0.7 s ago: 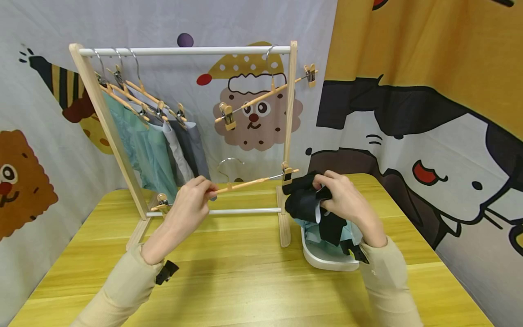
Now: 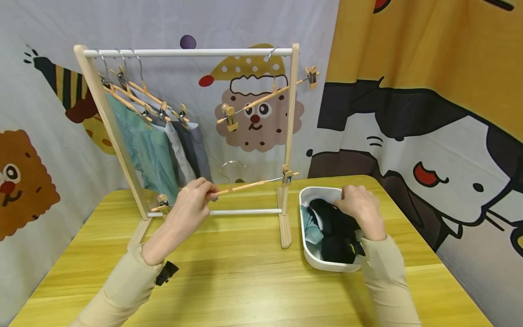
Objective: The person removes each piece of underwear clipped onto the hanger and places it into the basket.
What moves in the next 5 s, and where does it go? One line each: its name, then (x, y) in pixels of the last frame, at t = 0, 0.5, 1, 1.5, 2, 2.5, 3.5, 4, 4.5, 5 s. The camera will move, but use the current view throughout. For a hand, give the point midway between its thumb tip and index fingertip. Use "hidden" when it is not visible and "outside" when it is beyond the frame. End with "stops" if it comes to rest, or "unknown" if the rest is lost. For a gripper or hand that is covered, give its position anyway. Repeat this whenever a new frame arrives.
black underwear: (335, 229) (349, 217) stops
wooden clip hanger: (230, 190) (230, 190) (231, 191) (230, 188) (229, 167) (231, 140) (257, 106) (271, 89) (273, 87) (275, 94)
left hand: (217, 193) (218, 193) (219, 194) (218, 193) (214, 173) (211, 151) (253, 111) (265, 89) (277, 84) (281, 92)
right hand: (341, 202) (328, 192) (298, 165) (288, 157) stops

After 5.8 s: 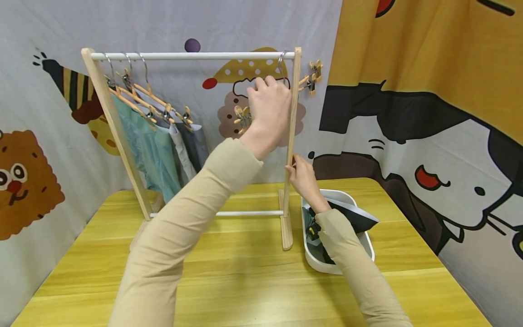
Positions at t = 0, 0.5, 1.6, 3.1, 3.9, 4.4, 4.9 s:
wooden clip hanger: (153, 97) (153, 97) (153, 97) (151, 97) (150, 91) (155, 85) (171, 82)
left hand: (278, 93) (252, 85) (175, 86) (157, 95) (163, 96) (168, 91) (175, 89)

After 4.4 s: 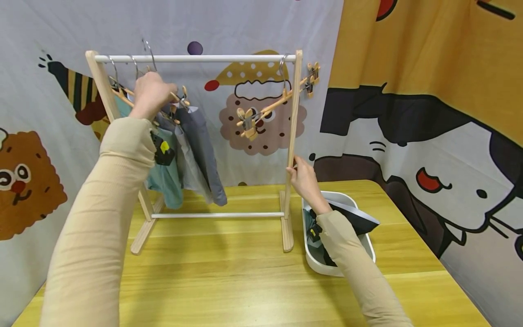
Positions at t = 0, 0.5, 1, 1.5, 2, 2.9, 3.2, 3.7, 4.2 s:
gray underwear: (204, 153) (208, 155) (216, 177) (216, 196) (218, 219) (220, 245) (221, 256) (228, 256) (228, 245)
wooden clip hanger: (159, 87) (174, 84) (195, 104) (205, 129) (216, 155) (224, 189) (235, 201) (237, 203) (229, 195)
left hand: (171, 93) (178, 91) (192, 117) (201, 144) (213, 170) (219, 211) (225, 223) (221, 227) (212, 215)

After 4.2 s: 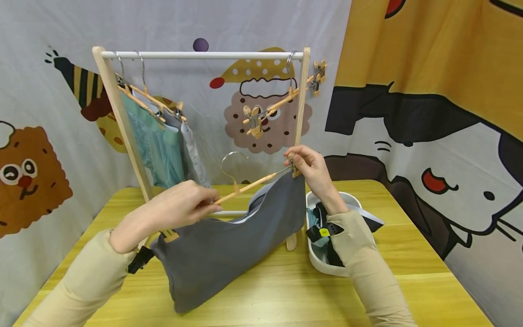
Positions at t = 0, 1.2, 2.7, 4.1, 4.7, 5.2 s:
gray underwear: (233, 243) (232, 237) (233, 237) (206, 255) (206, 255) (207, 251)
wooden clip hanger: (235, 193) (233, 188) (232, 188) (238, 189) (240, 191) (247, 187)
left hand: (217, 213) (214, 206) (213, 206) (219, 202) (221, 204) (201, 200)
right hand: (289, 154) (289, 155) (291, 157) (254, 177) (256, 188) (263, 185)

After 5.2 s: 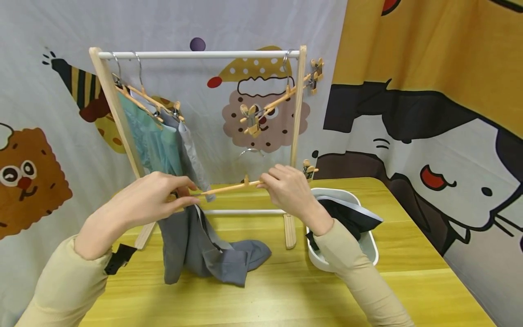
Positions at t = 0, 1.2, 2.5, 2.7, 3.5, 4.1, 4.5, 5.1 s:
gray underwear: (206, 250) (208, 246) (217, 258) (217, 258) (217, 258) (217, 258) (217, 258) (209, 260)
left hand: (199, 200) (187, 192) (189, 192) (192, 186) (228, 195) (224, 194) (220, 194) (220, 196)
right hand: (261, 184) (266, 182) (264, 185) (265, 185) (261, 189) (255, 189) (236, 208) (215, 268)

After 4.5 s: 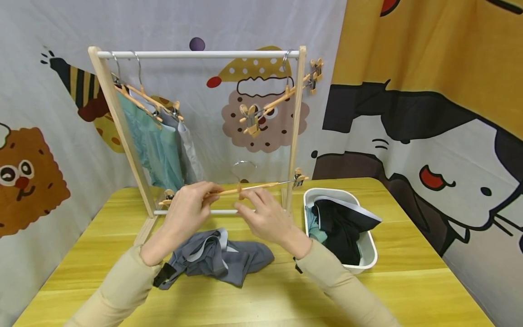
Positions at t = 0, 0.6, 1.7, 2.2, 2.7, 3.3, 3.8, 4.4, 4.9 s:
gray underwear: (217, 257) (208, 261) (223, 259) (257, 235) (293, 215) (325, 200) (330, 220) (320, 214) (320, 214)
wooden clip hanger: (239, 190) (237, 192) (237, 192) (237, 190) (238, 188) (225, 184) (222, 184) (216, 181) (209, 173)
left hand: (220, 194) (219, 196) (218, 195) (217, 194) (220, 194) (208, 190) (204, 190) (198, 188) (190, 180)
right hand: (236, 208) (214, 268) (224, 255) (255, 223) (299, 200) (339, 184) (340, 199) (327, 187) (295, 153)

